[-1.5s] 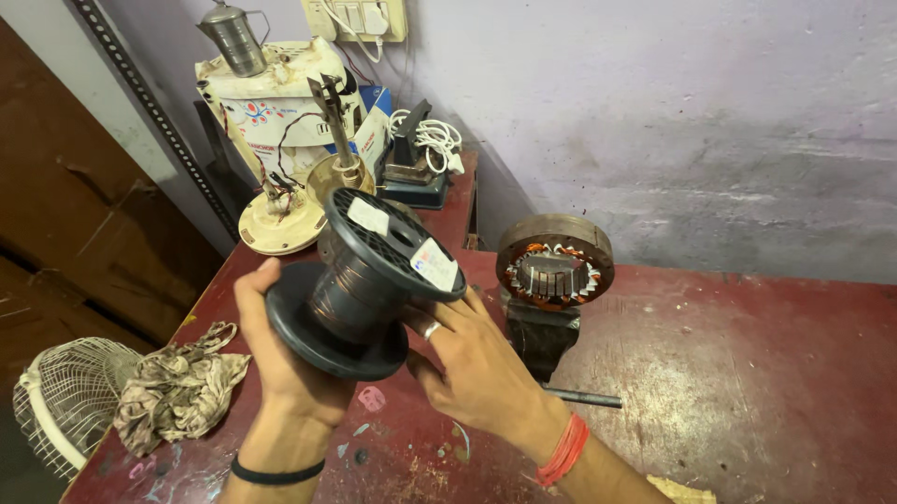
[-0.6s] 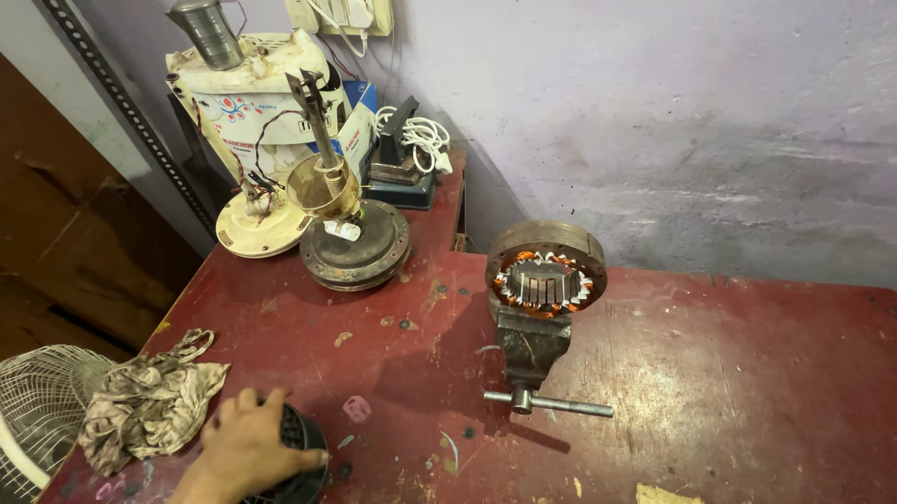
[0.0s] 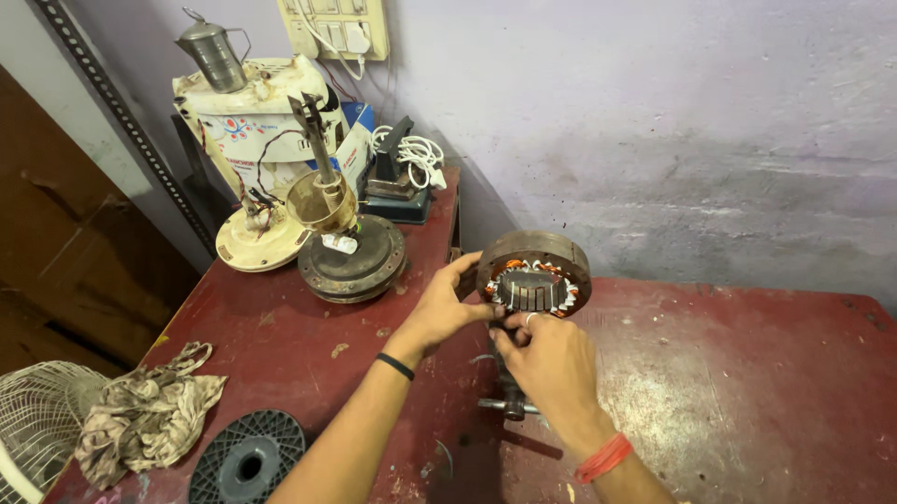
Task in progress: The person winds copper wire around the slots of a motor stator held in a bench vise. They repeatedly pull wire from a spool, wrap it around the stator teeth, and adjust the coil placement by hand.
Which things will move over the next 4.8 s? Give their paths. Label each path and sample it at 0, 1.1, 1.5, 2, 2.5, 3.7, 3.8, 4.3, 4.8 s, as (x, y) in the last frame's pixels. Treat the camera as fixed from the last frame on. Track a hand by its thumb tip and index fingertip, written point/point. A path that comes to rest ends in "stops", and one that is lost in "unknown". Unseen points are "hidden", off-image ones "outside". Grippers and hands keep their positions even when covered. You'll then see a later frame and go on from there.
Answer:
thin copper wire strand: (499, 321) (531, 394) (506, 323) (506, 326) hidden (509, 363) (503, 362) (507, 364) (507, 328)
left hand: (500, 316)/(498, 254) (498, 321)/(504, 266) (499, 318)/(500, 272) (501, 317)/(501, 273) (500, 317)/(501, 267) (521, 393)/(509, 402) (512, 398)/(499, 406) (519, 411)/(514, 416) (492, 335)/(494, 346)
right hand: (497, 330)/(510, 322) (566, 441)/(573, 428) (506, 330)/(514, 323) (512, 341)/(519, 344) outside (527, 357)/(512, 341) (522, 357)/(506, 341) (507, 349)/(505, 335) (522, 330)/(524, 321)

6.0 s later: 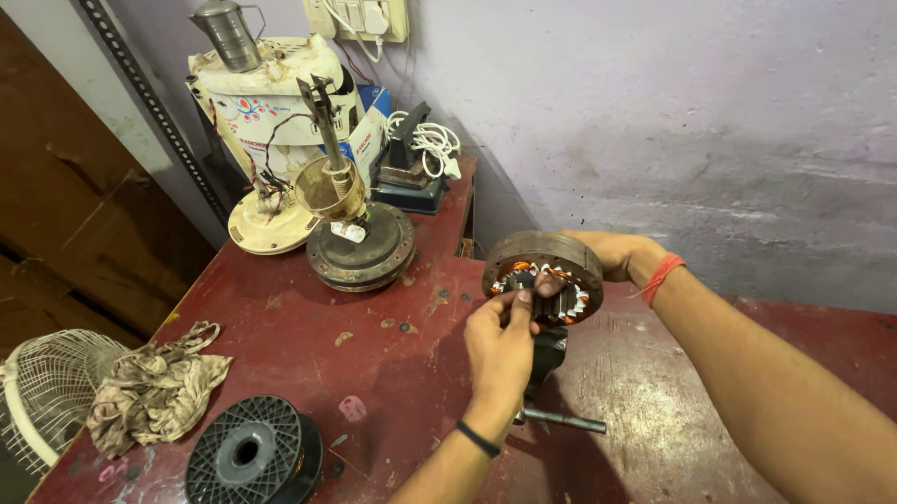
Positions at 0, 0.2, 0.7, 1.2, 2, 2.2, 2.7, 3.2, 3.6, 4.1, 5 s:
thin copper wire strand: (530, 291) (524, 311) (529, 314) (527, 316) (516, 313) (514, 309) (513, 320) (509, 325) (509, 327) (508, 331) (505, 344)
left hand: (526, 294)/(533, 297) (524, 322)/(521, 318) (527, 341)/(528, 324) (526, 332)/(524, 332) (511, 319)/(518, 356) (506, 315)/(511, 361) (512, 330)/(502, 361) (508, 336)/(497, 359) (508, 339)/(497, 363) (507, 344)/(497, 368) (504, 363)/(489, 374)
right hand: (548, 288)/(530, 274) (544, 290)/(522, 272) (542, 281)/(527, 269) (547, 260)/(539, 255) (540, 271)/(539, 273) (545, 263)/(541, 261) (548, 257)/(538, 251) (555, 246)/(543, 248) (553, 248)/(542, 246) (544, 252)/(529, 253) (548, 266)/(540, 252)

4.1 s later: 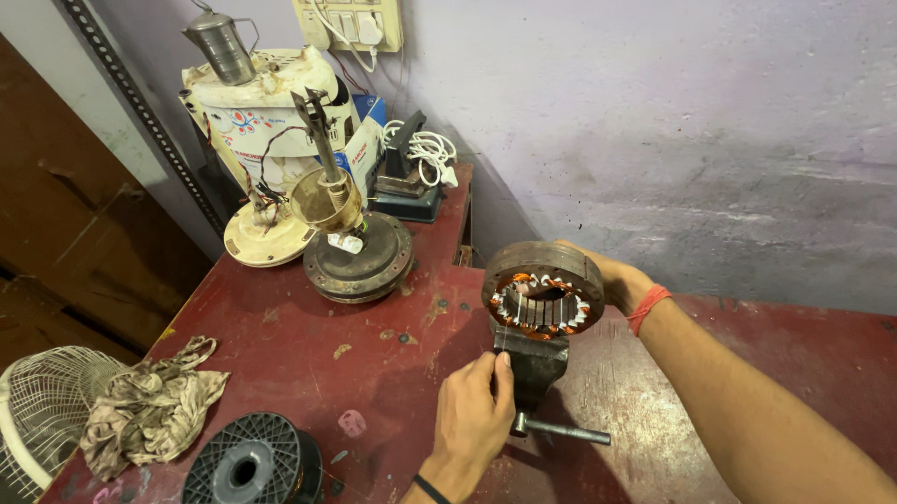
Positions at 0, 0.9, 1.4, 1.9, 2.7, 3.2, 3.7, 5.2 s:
thin copper wire strand: (506, 340) (504, 353) (509, 313) (517, 319) (513, 325) stops
left hand: (505, 355)/(496, 379) (502, 374)/(488, 385) (516, 317)/(505, 255) (516, 326)/(514, 272) (507, 330)/(510, 277) (508, 322)/(514, 265) (501, 326)/(505, 287) (501, 324)/(509, 278)
right hand: (541, 261)/(525, 262) (545, 274)/(536, 260) (594, 261)/(567, 245) (547, 333)/(611, 259) (524, 333)/(533, 298) (521, 322)/(533, 287) (520, 334)/(545, 285) (520, 332)/(542, 289)

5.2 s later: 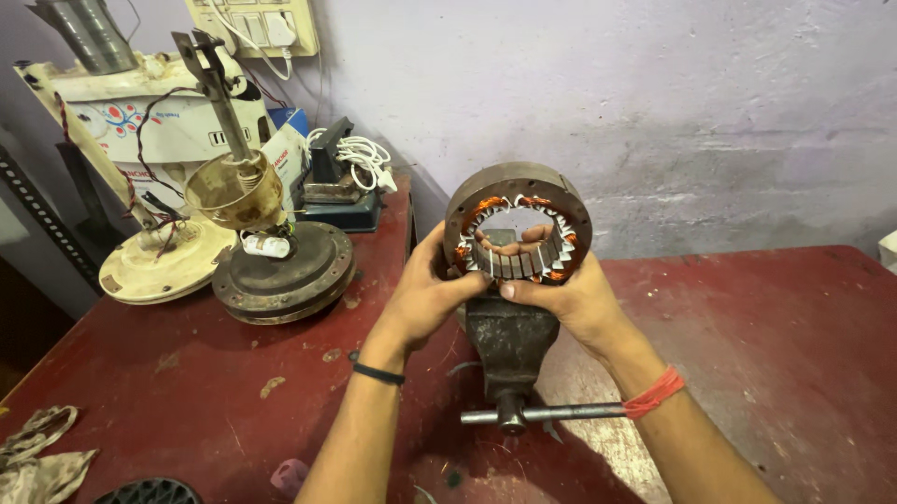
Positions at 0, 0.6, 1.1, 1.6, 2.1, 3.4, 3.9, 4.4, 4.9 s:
thin copper wire strand: (492, 279) (493, 279) (482, 312) (475, 307) (483, 301) (554, 247) (511, 251) (515, 250) (524, 263)
left hand: (484, 279)/(481, 226) (485, 290)/(436, 297) (470, 348)/(447, 341) (460, 381)/(453, 369) (489, 310)/(466, 346) (485, 259)/(488, 305) (490, 248)/(492, 300) (495, 246)/(485, 283) (497, 244)/(489, 279)
right hand: (508, 289)/(523, 235) (570, 257)/(581, 212) (515, 328)/(512, 310) (481, 324)/(471, 303) (493, 317)/(478, 299) (628, 224)/(634, 236) (651, 175)/(525, 210) (662, 178)/(530, 212) (552, 271)/(527, 213)

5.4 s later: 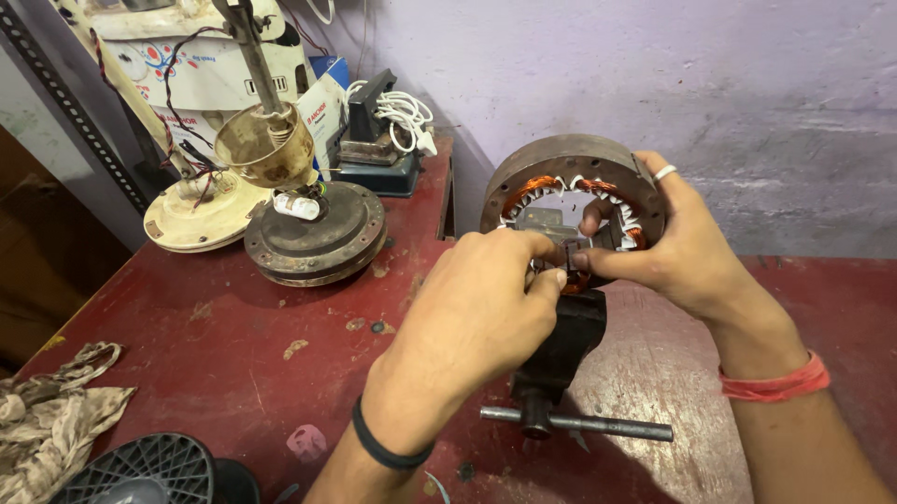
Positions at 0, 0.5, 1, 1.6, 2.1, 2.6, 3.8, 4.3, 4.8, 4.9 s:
thin copper wire strand: (570, 259) (594, 253) (565, 251) (549, 267) (545, 275) (605, 220) (557, 277) (546, 278) (557, 289) (553, 286)
left hand: (555, 271)/(548, 270) (528, 227)/(506, 271) (543, 243)/(532, 267) (543, 283)/(519, 299) (533, 274)/(510, 287) (530, 265)/(501, 276) (495, 257)/(486, 174) (544, 276)/(522, 191) (539, 278)/(514, 192) (539, 279)/(515, 195)
right hand: (582, 260)/(595, 172) (681, 242)/(691, 227) (583, 250)/(580, 239) (564, 263)/(553, 244) (548, 280)/(546, 240) (709, 149)/(706, 159) (559, 290)/(569, 258) (557, 284)/(559, 264) (576, 287)/(581, 267) (571, 290)/(582, 265)

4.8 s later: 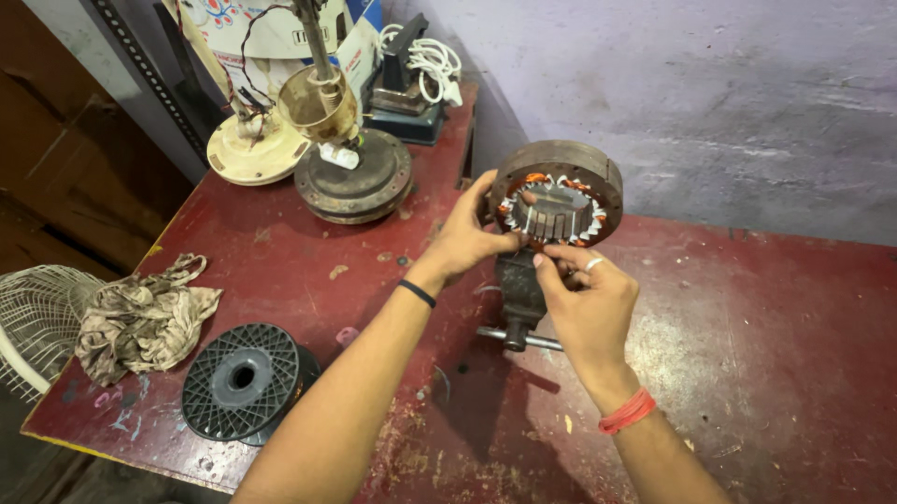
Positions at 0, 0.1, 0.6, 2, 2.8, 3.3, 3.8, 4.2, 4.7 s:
thin copper wire strand: (533, 252) (531, 249) (582, 240) (545, 251) (529, 227) (528, 258) (511, 253) (508, 251) (513, 228)
left hand: (523, 242)/(514, 175) (523, 242)/(515, 177) (520, 243)/(517, 184) (518, 248)/(521, 188) (515, 249)/(512, 181) (517, 247)/(511, 179) (516, 244)/(520, 189) (517, 243)/(519, 194) (470, 180)/(513, 161)
right hand: (541, 254)/(547, 242) (539, 255)/(549, 239) (620, 229)/(634, 230) (556, 257)/(564, 240) (536, 217)/(540, 209) (532, 267)/(543, 256) (502, 262)/(514, 254) (503, 258)/(513, 257) (520, 228)/(526, 245)

